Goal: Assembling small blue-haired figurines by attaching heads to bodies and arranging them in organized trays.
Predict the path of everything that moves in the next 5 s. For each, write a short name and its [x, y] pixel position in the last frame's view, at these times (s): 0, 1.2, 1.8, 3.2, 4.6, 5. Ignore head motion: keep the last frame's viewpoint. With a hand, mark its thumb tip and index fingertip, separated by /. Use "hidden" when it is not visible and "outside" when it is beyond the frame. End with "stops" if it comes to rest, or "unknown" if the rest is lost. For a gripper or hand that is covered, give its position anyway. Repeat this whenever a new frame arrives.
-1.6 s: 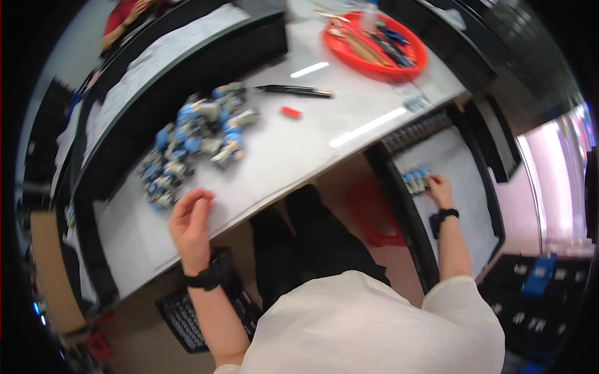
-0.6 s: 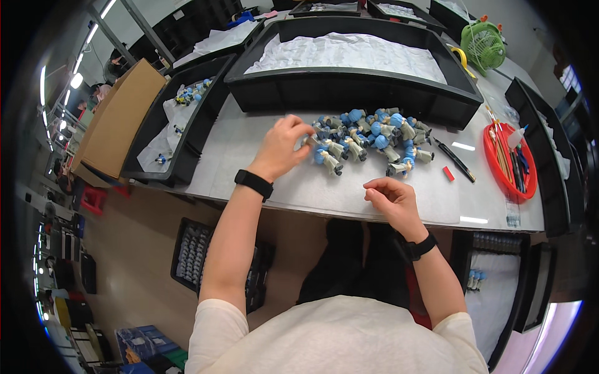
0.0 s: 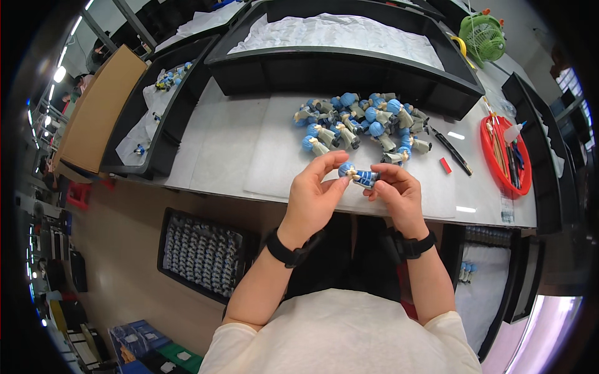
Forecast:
blue-haired figurine: [359, 175] [374, 204] [411, 221] [478, 272] stops
blue-haired figurine: [316, 147] [316, 147] [316, 147] [373, 193] [381, 207] [459, 231]
left hand: [348, 177]/[347, 155] [359, 197]/[367, 186] [366, 203]/[374, 181] [360, 189]/[362, 168] [371, 210]/[373, 186] [409, 191]/[419, 173]
right hand: [376, 183]/[371, 169] [375, 228]/[407, 191] [416, 230]/[418, 215] [425, 214]/[410, 205] [387, 223]/[392, 202] [458, 240]/[463, 227]

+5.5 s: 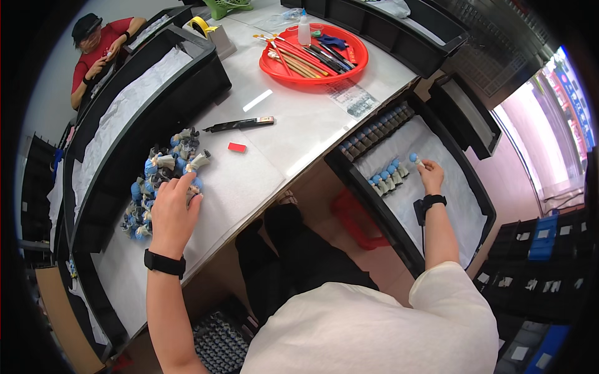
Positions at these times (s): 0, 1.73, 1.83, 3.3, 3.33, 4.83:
blue-haired figurine: [416, 162] [399, 168] stops
blue-haired figurine: [193, 187] [195, 257] [194, 255] [418, 154] [416, 156] hidden
blue-haired figurine: [168, 193] [168, 193] [168, 193] [168, 193] [168, 193] [202, 220]
left hand: [196, 199]/[192, 176] [184, 269]/[177, 251] [186, 267]/[180, 249] [222, 257]/[219, 246] [226, 257]/[224, 246] [207, 228]/[191, 223]
right hand: [417, 165]/[421, 161] [215, 263]/[205, 232] [214, 263]/[205, 230] [419, 157]/[423, 154] [419, 160]/[423, 157] [249, 146]/[245, 142]

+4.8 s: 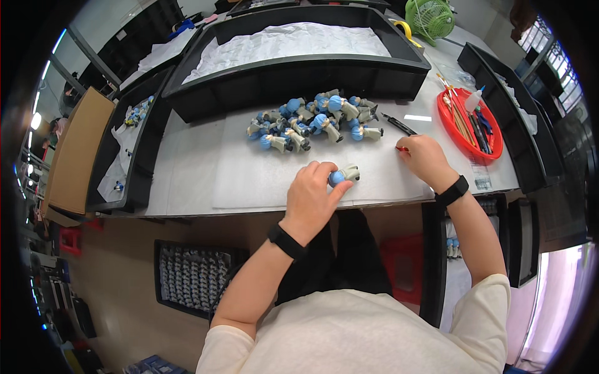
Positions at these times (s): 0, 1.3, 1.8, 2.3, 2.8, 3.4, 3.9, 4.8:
blue-haired figurine: [343, 176] [345, 187] [345, 185] [347, 182] [347, 184] [344, 185] [347, 183] [339, 196]
small red block: [401, 148] [349, 176] [351, 174] [355, 171] [355, 171] [354, 173] [393, 164] [389, 160]
left hand: [345, 184]/[333, 170] [356, 198]/[348, 181] [354, 195]/[347, 178] [355, 196]/[349, 179] [356, 195]/[348, 179] [355, 196]/[348, 179] [353, 197]/[348, 180] [326, 191]/[333, 176]
right hand: [405, 152]/[403, 147] [361, 174]/[360, 167] [360, 175]/[359, 171] [364, 169]/[368, 166] [365, 169]/[368, 167] [367, 174]/[368, 172] [400, 158]/[405, 157] [353, 218]/[364, 203]

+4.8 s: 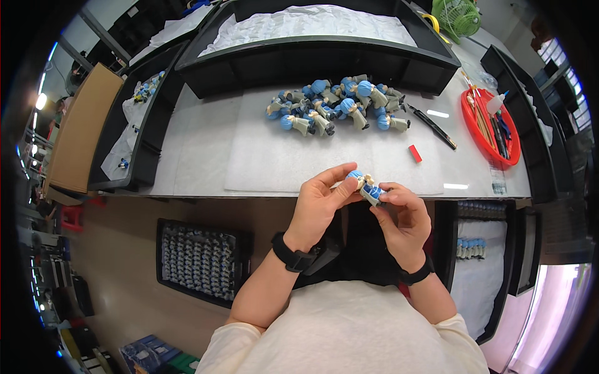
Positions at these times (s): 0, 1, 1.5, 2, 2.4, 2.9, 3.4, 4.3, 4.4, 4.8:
blue-haired figurine: [367, 187] [402, 221] [494, 252] [483, 247] [488, 247] stops
blue-haired figurine: [372, 93] [372, 93] [372, 93] [372, 93] [372, 93] [367, 91] [359, 164] [346, 158] [347, 159] [342, 157]
left hand: [352, 180]/[358, 165] [415, 224]/[415, 205] [369, 193]/[373, 182] [372, 193]/[374, 183] [390, 200]/[392, 188] [362, 93]/[348, 82] [346, 165]/[350, 139] [330, 157]/[335, 147] [332, 157]/[337, 148] [327, 160]/[328, 144]
right hand: [375, 211]/[390, 196] [415, 236]/[431, 219] [491, 253]/[496, 250] [479, 246]/[483, 247] [502, 231]/[512, 231] [400, 208]/[405, 189] [381, 172]/[364, 160] [356, 171]/[366, 146] [357, 172]/[365, 147] [370, 162]/[365, 147]

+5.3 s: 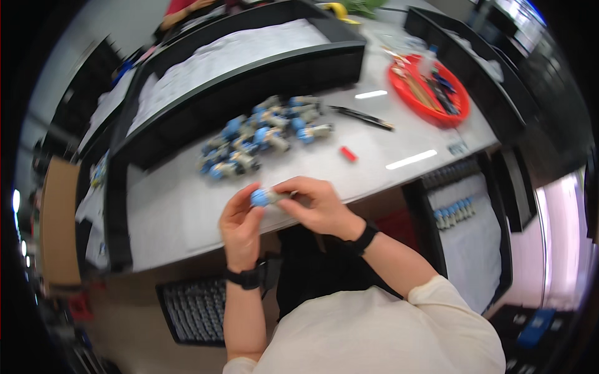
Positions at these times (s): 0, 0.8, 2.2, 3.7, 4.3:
blue-haired figurine: [267, 197] [474, 204] stops
blue-haired figurine: [271, 139] hidden [284, 181] [318, 199] [318, 206]
small red block: [348, 153] [348, 153] [348, 153] [321, 175] [314, 189]
left hand: [260, 209]/[250, 188] [232, 201]/[231, 185] [280, 171]/[266, 175] [326, 215]/[313, 195] [329, 216]/[315, 198]
right hand: [284, 204]/[277, 190] [474, 206]/[477, 204] [302, 193]/[297, 173] [327, 173]/[326, 171] [321, 189]/[320, 187]

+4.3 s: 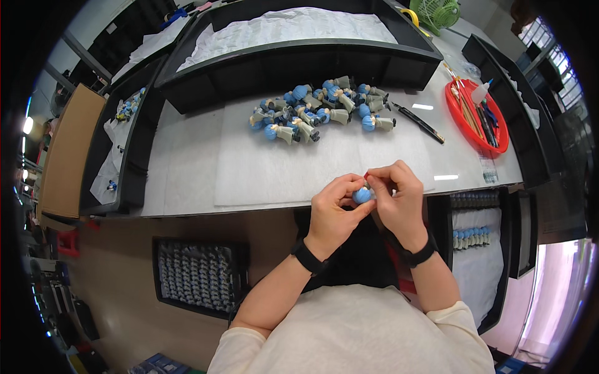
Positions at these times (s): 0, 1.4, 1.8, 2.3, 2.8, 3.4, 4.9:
blue-haired figurine: [363, 194] [364, 189] [362, 185] [350, 155] [343, 161] [477, 176] [499, 240]
small red block: [368, 176] [388, 160] [399, 149] [404, 152] stops
left hand: [373, 205]/[365, 184] [370, 200]/[361, 179] [361, 197]/[356, 174] [333, 166]/[329, 141] [329, 168]/[330, 148] [315, 173]/[317, 155] [295, 140]/[300, 124]
right hand: [374, 178]/[373, 175] [389, 158]/[391, 158] [404, 147]/[411, 134] [359, 175]/[359, 149] [364, 174]/[360, 148] [461, 185]/[465, 174] [444, 196]/[443, 186]

